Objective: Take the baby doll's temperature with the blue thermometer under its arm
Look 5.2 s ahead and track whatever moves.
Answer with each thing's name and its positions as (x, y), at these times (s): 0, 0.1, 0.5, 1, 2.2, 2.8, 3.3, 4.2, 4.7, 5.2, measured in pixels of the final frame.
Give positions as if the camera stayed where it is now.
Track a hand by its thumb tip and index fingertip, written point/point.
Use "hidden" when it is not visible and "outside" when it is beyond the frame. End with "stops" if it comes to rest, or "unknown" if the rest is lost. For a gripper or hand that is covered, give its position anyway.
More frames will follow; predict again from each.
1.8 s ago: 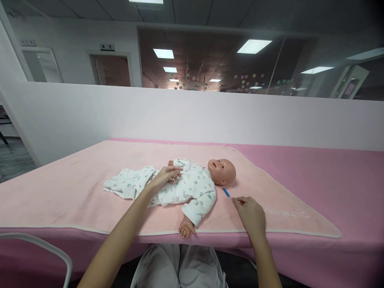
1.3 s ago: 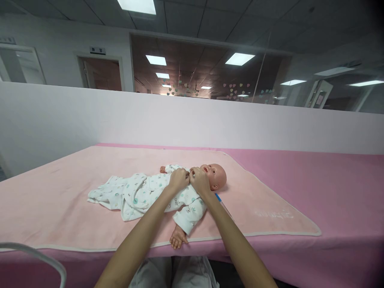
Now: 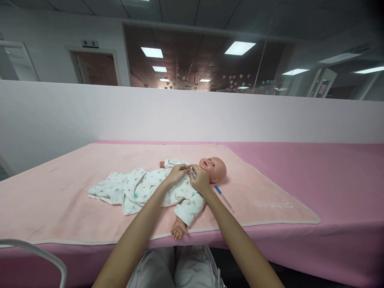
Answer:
left hand: (189, 170)/(192, 171) (188, 171)/(192, 170) (189, 173)/(193, 171) (188, 172)/(191, 170) (185, 176)/(188, 169) (180, 177)/(182, 175) (180, 176)/(181, 175) (179, 173)/(177, 173) (179, 176)/(181, 176) (181, 176)/(181, 176)

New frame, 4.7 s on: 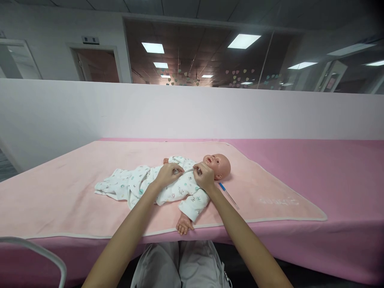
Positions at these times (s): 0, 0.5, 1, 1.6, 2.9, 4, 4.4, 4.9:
left hand: (183, 172)/(185, 173) (185, 173)/(185, 173) (184, 173)/(183, 174) (185, 174)/(185, 172) (184, 168)/(182, 168) (171, 179)/(171, 177) stops
right hand: (198, 170)/(194, 169) (197, 170)/(194, 169) (198, 170)/(194, 169) (197, 169)/(194, 170) (198, 169)/(195, 168) (181, 178)/(176, 178) (173, 181)/(170, 180) (171, 179)/(172, 179)

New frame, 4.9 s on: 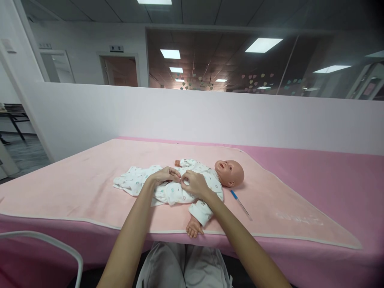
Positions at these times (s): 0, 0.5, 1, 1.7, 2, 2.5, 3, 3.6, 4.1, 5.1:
blue-capped thermometer: (241, 204) (241, 204) (241, 204) (241, 204) (241, 204) (240, 204) (240, 203) (250, 186) (229, 177) (204, 168)
left hand: (180, 181)/(181, 178) (181, 180)/(180, 178) (180, 178)/(179, 175) (180, 177)/(178, 175) (181, 178)/(179, 175) (183, 160)/(184, 159) (204, 178)/(206, 173) (195, 163)/(197, 164) (195, 163)/(198, 165) (186, 164)/(188, 161)
right hand: (183, 182)/(183, 182) (183, 182)/(183, 181) (182, 178)/(183, 174) (181, 177)/(183, 175) (181, 177)/(184, 179) (223, 186)/(223, 184) (244, 211)/(245, 212) (265, 197)/(266, 196) (207, 166)/(202, 165) (200, 165)/(203, 162)

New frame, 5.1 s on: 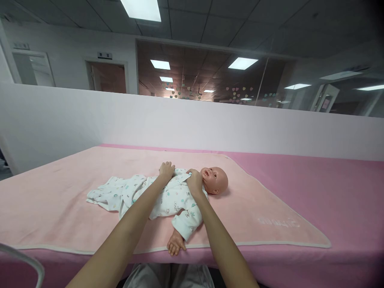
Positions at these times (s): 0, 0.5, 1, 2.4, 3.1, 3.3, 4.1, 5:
right hand: (185, 172)/(189, 169) (194, 179)/(187, 178) (214, 168)/(213, 168) (221, 170)/(217, 169) (222, 170)/(217, 170) (223, 169)/(220, 165) (222, 169)/(217, 170) (223, 168)/(218, 168)

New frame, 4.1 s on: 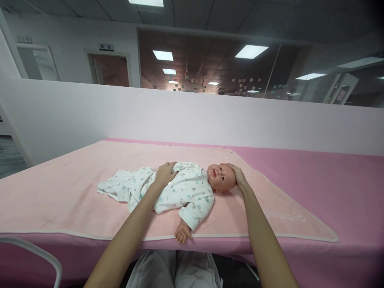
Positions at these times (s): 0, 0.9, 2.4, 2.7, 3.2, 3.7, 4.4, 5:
left hand: (176, 171)/(177, 163) (177, 171)/(177, 163) (186, 170)/(185, 174) (185, 167)/(183, 174) (186, 169)/(189, 167) (186, 169)/(188, 167) (182, 164)/(185, 160) (182, 163)/(186, 163)
right hand: (228, 164)/(222, 165) (228, 163)/(223, 163) (189, 186)/(191, 188) (186, 173)/(186, 174) (190, 170)/(190, 169) (196, 168)/(193, 167) (210, 159)/(209, 155) (207, 158)/(207, 155)

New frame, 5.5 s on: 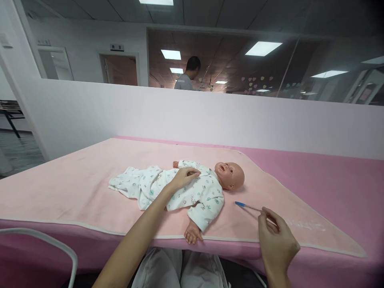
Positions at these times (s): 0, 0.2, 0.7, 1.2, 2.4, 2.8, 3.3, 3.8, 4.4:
blue-capped thermometer: (249, 207) (244, 207) stops
left hand: (199, 173)/(201, 174) (198, 174)/(201, 174) (211, 172)/(208, 173) (202, 168)/(205, 167) (205, 171)/(207, 169) (205, 173)/(209, 173) stops
right hand: (265, 214)/(266, 209) (256, 220)/(253, 215) (219, 184)/(217, 183) (206, 175)/(204, 173) (207, 173)/(202, 170) (207, 172)/(205, 171) (209, 176)/(204, 170) (210, 174)/(204, 172) (211, 175)/(206, 174)

